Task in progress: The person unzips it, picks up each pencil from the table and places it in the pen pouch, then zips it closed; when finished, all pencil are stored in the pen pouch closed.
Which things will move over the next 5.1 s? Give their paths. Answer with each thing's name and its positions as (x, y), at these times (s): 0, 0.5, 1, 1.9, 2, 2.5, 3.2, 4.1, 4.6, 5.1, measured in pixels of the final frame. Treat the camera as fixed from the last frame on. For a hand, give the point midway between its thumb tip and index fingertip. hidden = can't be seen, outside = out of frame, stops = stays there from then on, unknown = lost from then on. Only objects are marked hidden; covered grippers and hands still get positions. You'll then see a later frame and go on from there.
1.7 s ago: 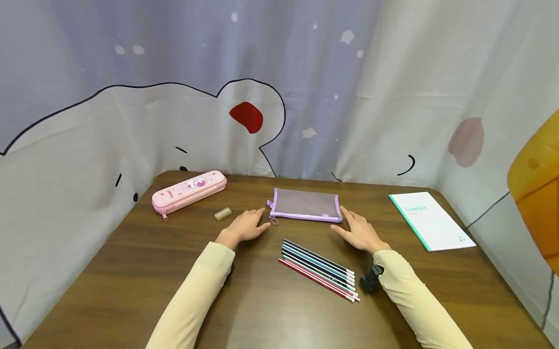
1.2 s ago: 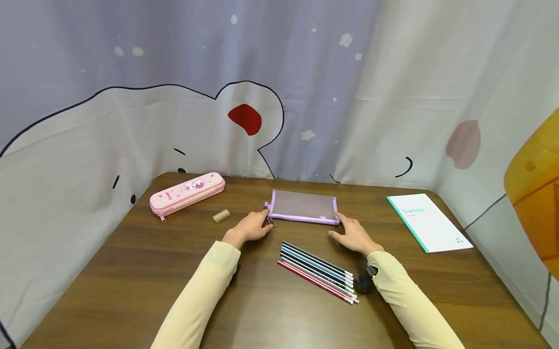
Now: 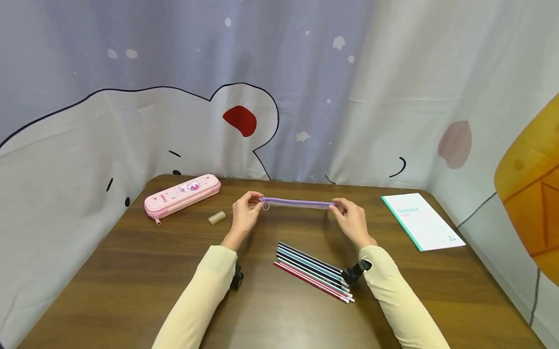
purple mesh zipper pouch: (297, 204) (313, 209) (316, 216) (299, 211) (299, 212) (307, 215) (309, 215) (302, 218) (300, 216) (298, 212)
blue striped pencil: (313, 258) (313, 258) (313, 258) (313, 258) (313, 258) (313, 258) (313, 258) (313, 258) (314, 258) (330, 250)
left hand: (261, 199) (270, 203) (274, 208) (259, 209) (261, 210) (269, 215) (285, 211) (281, 210) stops
right hand: (325, 203) (271, 207) (276, 204) (336, 205) (335, 203) (301, 217) (301, 226) (319, 263) (319, 259) (333, 252)

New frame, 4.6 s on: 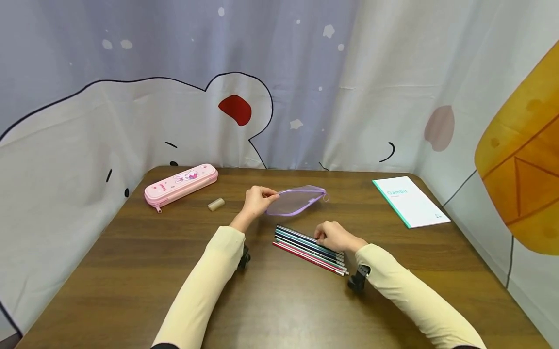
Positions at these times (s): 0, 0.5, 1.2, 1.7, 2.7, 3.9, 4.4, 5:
blue striped pencil: (310, 239) (329, 232) (313, 213) (303, 210) hidden hidden hidden hidden
black striped pencil: (309, 242) (309, 242) (309, 242) (309, 242) (310, 240) (329, 223) (311, 205) (301, 206)
left hand: (276, 195) (277, 194) (280, 194) (288, 200) (283, 197) (277, 192) (282, 194) (289, 197)
right hand: (314, 239) (327, 233) (307, 211) (298, 203) (313, 242) (326, 228) (307, 206) (298, 202)

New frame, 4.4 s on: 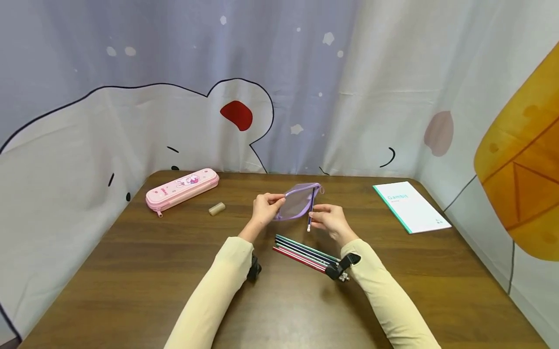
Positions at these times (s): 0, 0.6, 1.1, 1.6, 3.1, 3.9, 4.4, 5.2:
teal striped pencil: (310, 248) (310, 248) (310, 248) (310, 248) (332, 220) (305, 211) hidden hidden
right hand: (308, 210) (298, 206) (297, 213) (312, 250) (329, 220) (304, 204) (298, 211) (313, 253)

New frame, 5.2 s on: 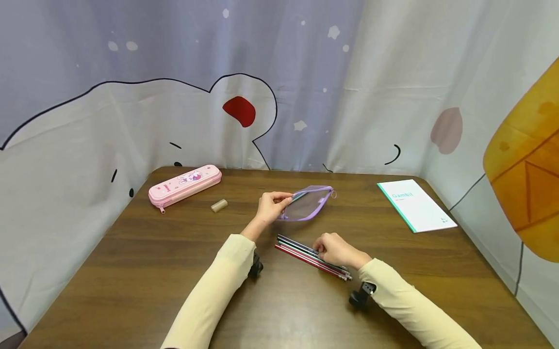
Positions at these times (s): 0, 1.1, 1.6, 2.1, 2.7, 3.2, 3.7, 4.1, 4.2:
blue striped pencil: (313, 250) (328, 214) (321, 214) (318, 209) (301, 204) hidden hidden hidden hidden
black striped pencil: (312, 254) (312, 254) (312, 254) (312, 254) (312, 254) (312, 254) (314, 253) (341, 246) (347, 238)
right hand: (316, 252) (324, 211) (318, 212) (314, 207) (298, 207) (313, 248) (323, 256) (339, 247) (341, 237)

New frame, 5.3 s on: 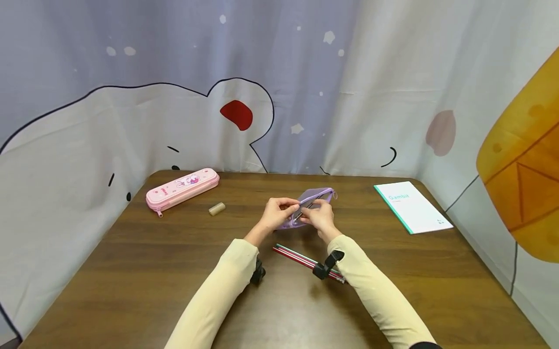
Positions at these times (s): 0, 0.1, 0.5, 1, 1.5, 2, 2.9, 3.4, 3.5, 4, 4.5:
teal striped pencil: (310, 259) (310, 259) (310, 259) (310, 259) (311, 258) (341, 244) (313, 212) (302, 209) hidden hidden hidden
right hand: (303, 205) (301, 206) (304, 221) (313, 264) (314, 260) (337, 241) (310, 206) (300, 205) (301, 207) (309, 256) (316, 264)

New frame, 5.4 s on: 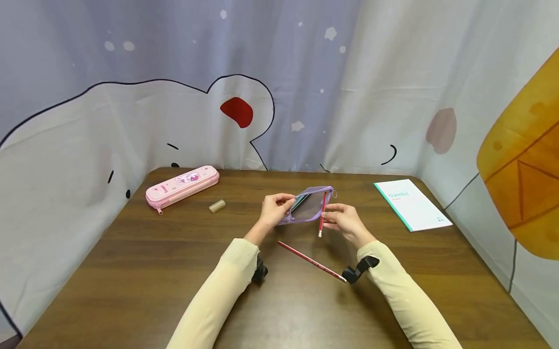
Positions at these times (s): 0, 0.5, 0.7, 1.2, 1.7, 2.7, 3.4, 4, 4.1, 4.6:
purple mesh zipper pouch: (307, 206) (309, 205) (310, 205) (308, 205) (307, 203) (307, 204) (311, 205) (303, 210) (303, 213) (304, 218)
red striped pencil: (322, 214) (309, 210) (307, 211) hidden hidden hidden hidden hidden hidden hidden
red striped pencil: (312, 262) (312, 262) (312, 262) (312, 262) (311, 261) (340, 218) (306, 210) hidden hidden hidden
left hand: (292, 199) (297, 201) (298, 202) (294, 198) (292, 196) (293, 197) (298, 201) (288, 198) (286, 199) (280, 208)
right hand: (320, 210) (310, 203) (304, 204) (309, 216) (316, 267) (337, 219) (304, 205) (331, 203) (339, 204) (333, 216)

